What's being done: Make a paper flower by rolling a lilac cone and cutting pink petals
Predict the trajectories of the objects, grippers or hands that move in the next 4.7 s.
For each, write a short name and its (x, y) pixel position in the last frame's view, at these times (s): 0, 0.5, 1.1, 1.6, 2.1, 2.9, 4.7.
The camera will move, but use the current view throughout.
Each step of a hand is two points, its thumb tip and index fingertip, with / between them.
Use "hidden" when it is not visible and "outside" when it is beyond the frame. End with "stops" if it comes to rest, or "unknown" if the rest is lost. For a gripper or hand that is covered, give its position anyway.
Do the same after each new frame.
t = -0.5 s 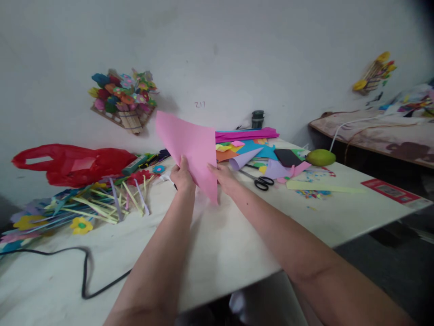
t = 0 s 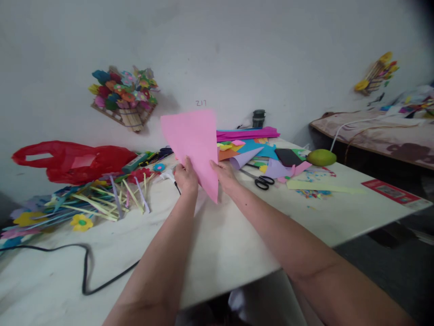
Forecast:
pink paper sheet: (196, 145) (203, 136) (206, 134) (203, 141) (198, 152) (201, 167) (199, 165)
left hand: (185, 156)/(189, 169) (199, 158)/(202, 172) (198, 161)/(202, 171) (190, 160)/(194, 171) (180, 159)/(186, 169) (179, 160)/(181, 170) (197, 165)/(194, 161)
right hand: (207, 159)/(208, 166) (214, 155)/(214, 163) (216, 154)/(214, 161) (213, 156)/(213, 163) (208, 162)/(209, 168) (207, 169)/(208, 166) (214, 173)/(204, 159)

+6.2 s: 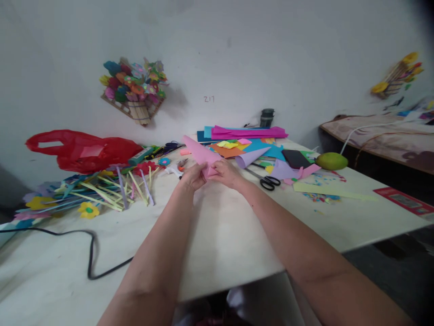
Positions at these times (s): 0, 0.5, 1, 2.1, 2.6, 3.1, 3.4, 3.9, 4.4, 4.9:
left hand: (207, 163)/(210, 159) (208, 162)/(215, 160) (206, 158)/(216, 159) (207, 159)/(206, 155) (209, 160)/(210, 155) (204, 156)/(209, 154) (197, 154)/(205, 150) stops
right hand: (208, 178)/(208, 171) (208, 178)/(210, 172) (209, 177)/(211, 169) (215, 158)/(217, 165) (219, 159)/(222, 163) (219, 158)/(221, 164) (216, 157)/(221, 165) (223, 159)/(221, 163) (223, 161)/(223, 161) (225, 154)/(221, 160)

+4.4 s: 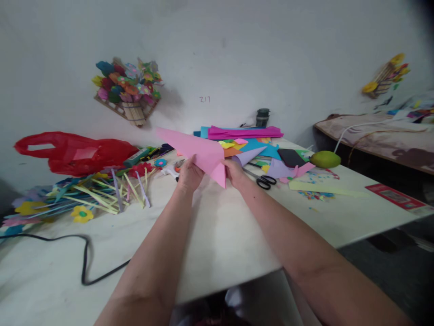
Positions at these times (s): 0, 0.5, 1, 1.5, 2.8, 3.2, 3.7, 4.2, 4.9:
left hand: (196, 155)/(199, 149) (196, 156)/(199, 150) (193, 151)/(196, 145) (195, 155)/(196, 149) (203, 168)/(202, 153) (201, 165)/(204, 157) (205, 165)/(209, 161) (208, 162)/(217, 158) (207, 161)/(216, 160)
right hand: (219, 161)/(219, 161) (221, 154)/(217, 160) (216, 169)/(214, 165) (214, 161)/(214, 164) (210, 176)/(200, 173) (212, 179)/(200, 179) (204, 180)/(201, 171) (206, 179)/(204, 163) (208, 174)/(202, 163)

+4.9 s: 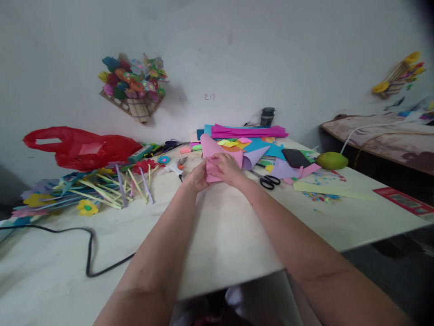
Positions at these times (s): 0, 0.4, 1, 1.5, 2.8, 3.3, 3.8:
pink paper sheet: (215, 154) (216, 154) (216, 156) (209, 148) (211, 145) (208, 143) (210, 147)
left hand: (211, 159)/(220, 158) (205, 155)/(220, 158) (213, 160)/(220, 160) (197, 153)/(195, 151) (197, 152)/(206, 153) (192, 152)/(205, 153) (193, 153)/(200, 150)
right hand: (211, 172)/(206, 161) (212, 173)/(208, 163) (211, 172)/(214, 168) (230, 147)/(230, 160) (203, 168)/(211, 173) (203, 168)/(210, 174) (213, 158)/(215, 165)

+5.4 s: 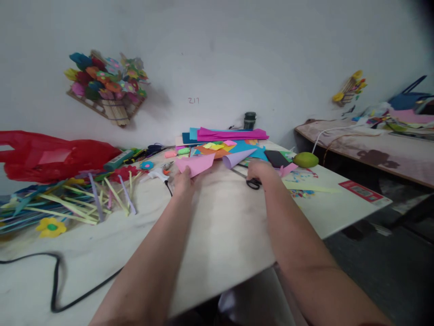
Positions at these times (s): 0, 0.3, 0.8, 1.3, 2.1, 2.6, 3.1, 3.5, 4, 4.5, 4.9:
pink paper sheet: (195, 165) (194, 158) (189, 156) (186, 154) (190, 162) (195, 162) (195, 163) (194, 163) (195, 162) (200, 161) (204, 161)
black-handled scissors: (250, 181) (237, 182) (230, 178) (222, 174) (217, 172) stops
left hand: (189, 166)/(185, 161) (183, 163)/(180, 157) (179, 161)/(176, 156) (176, 161)/(173, 157) (182, 163)/(180, 159) (185, 163)/(184, 160) stops

